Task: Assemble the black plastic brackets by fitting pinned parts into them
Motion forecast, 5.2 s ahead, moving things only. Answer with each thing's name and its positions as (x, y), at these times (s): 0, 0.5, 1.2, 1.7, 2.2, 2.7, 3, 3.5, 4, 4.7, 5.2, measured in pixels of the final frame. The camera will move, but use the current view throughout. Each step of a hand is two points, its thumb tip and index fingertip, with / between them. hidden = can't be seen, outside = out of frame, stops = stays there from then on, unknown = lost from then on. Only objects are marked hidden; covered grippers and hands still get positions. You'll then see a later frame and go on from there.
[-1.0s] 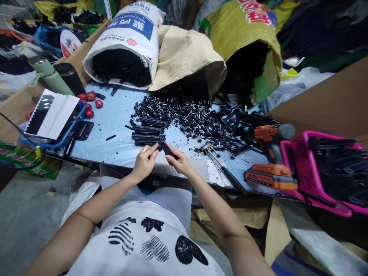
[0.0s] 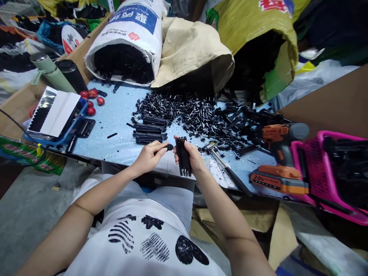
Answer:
black plastic bracket: (183, 156) (181, 158) (178, 147) (178, 146) (172, 149) (171, 146) (161, 144) (169, 156) (160, 156) (157, 159) (167, 157)
short black plastic arm: (167, 148) (170, 153) hidden hidden hidden hidden hidden (164, 163) stops
long black plastic strip: hidden hidden hidden hidden hidden hidden hidden (238, 116) (183, 169) (179, 166) (185, 168)
left hand: (166, 149)/(171, 143) (174, 154)/(176, 146) (173, 152)/(176, 142) (170, 152)/(174, 144) (166, 150)/(170, 142) (165, 150)/(169, 142) (159, 151)/(157, 142) (163, 157)/(170, 153) (168, 161)/(171, 155) (170, 168)/(168, 158) (191, 137)/(194, 135)
right hand: (183, 143)/(173, 138) (183, 147)/(174, 139) (179, 151)/(175, 135) (177, 154)/(176, 136) (173, 155)/(175, 135) (170, 153)/(172, 137) (167, 146)/(166, 134) (231, 121)/(245, 115) (182, 173)/(186, 169) (180, 168)/(184, 165) (193, 162)/(194, 160)

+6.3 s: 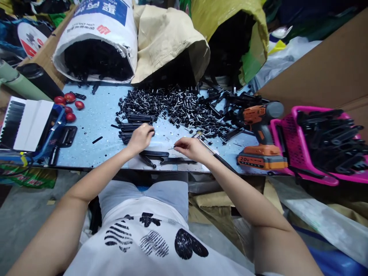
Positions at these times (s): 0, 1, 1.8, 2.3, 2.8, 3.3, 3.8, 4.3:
black plastic bracket: (154, 154) (155, 155) (146, 177) (142, 159) (141, 158) (142, 154) (139, 153) (146, 154)
long black plastic strip: (178, 161) (178, 157) (160, 172) (167, 155) (167, 151) (165, 149) (167, 141) (176, 148)
left hand: (154, 132)/(156, 130) (156, 160)/(157, 150) (136, 171)/(146, 176) (141, 153)/(136, 158) (140, 151)/(136, 155) (143, 148)/(138, 151) (140, 143)/(137, 152) (147, 144)/(141, 153)
right hand: (177, 147)/(175, 146) (169, 162)/(166, 152) (164, 166)/(155, 173) (147, 168)/(147, 151) (148, 163)/(144, 152) (153, 157)/(154, 146) (154, 152)/(160, 144) (155, 158)/(155, 147)

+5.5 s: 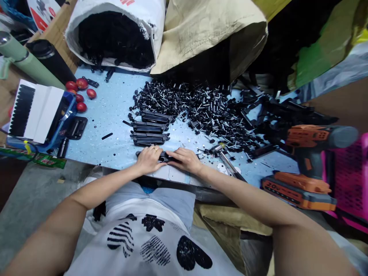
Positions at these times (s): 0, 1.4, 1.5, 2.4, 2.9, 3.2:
black plastic bracket: (154, 156) (135, 169) stops
black smartphone: hidden (50, 113) (50, 115) (110, 147) (121, 152) (125, 152)
left hand: (167, 164)/(162, 152) (60, 123)/(55, 124) (59, 125)/(52, 122) (96, 150)/(103, 147) (107, 155)/(114, 151) (111, 156)/(117, 151)
right hand: (170, 163)/(166, 153) (154, 173)/(149, 169) (153, 173)/(148, 169) (132, 172)/(128, 155) (132, 172)/(136, 149) (130, 169)/(137, 150)

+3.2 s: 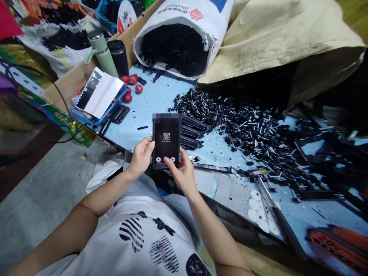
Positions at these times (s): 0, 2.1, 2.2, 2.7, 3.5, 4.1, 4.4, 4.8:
black smartphone: (166, 143) (155, 149) (156, 149) (159, 153) (159, 151) (159, 153) stops
left hand: (156, 141)/(159, 140) (141, 142)/(164, 144) (142, 143)/(164, 146) (144, 144)/(167, 149) (144, 144)/(165, 144) (144, 146)/(164, 145) stops
right hand: (167, 159)/(174, 145) (180, 200)/(176, 176) (171, 179)/(169, 160) (160, 184)/(157, 170) (162, 175)/(156, 164) (157, 178)/(168, 160) (154, 176)/(169, 151) (149, 181)/(164, 153)

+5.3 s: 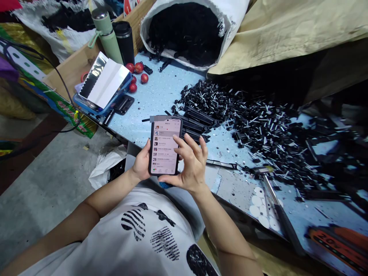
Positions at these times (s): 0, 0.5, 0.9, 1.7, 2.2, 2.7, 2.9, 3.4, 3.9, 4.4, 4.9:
black smartphone: (165, 146) (158, 140) (160, 140) (160, 140) (159, 141) (158, 141) (159, 141) stops
left hand: (150, 139)/(169, 137) (142, 132)/(166, 130) (144, 133)/(167, 131) (145, 132)/(169, 132) (143, 133)/(168, 132) (143, 134)/(167, 133) (144, 134)/(167, 133) (145, 135)/(167, 134) (146, 135)/(169, 133) stops
right hand: (158, 176)/(173, 151) (156, 192)/(157, 177) (155, 190)/(159, 165) (157, 193)/(162, 171) (152, 193)/(159, 167) (154, 186)/(161, 167) (159, 183)/(167, 160) (153, 188)/(164, 163) (158, 185)/(167, 163) (153, 192)/(163, 170) (160, 190)/(167, 166)

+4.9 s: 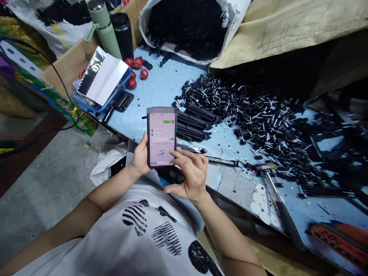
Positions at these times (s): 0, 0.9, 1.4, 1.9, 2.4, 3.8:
right hand: (160, 188)/(167, 164) (158, 193)/(165, 169) (160, 186)/(169, 158) (154, 190)/(164, 163) (166, 186)/(173, 162) (153, 197)/(160, 171)

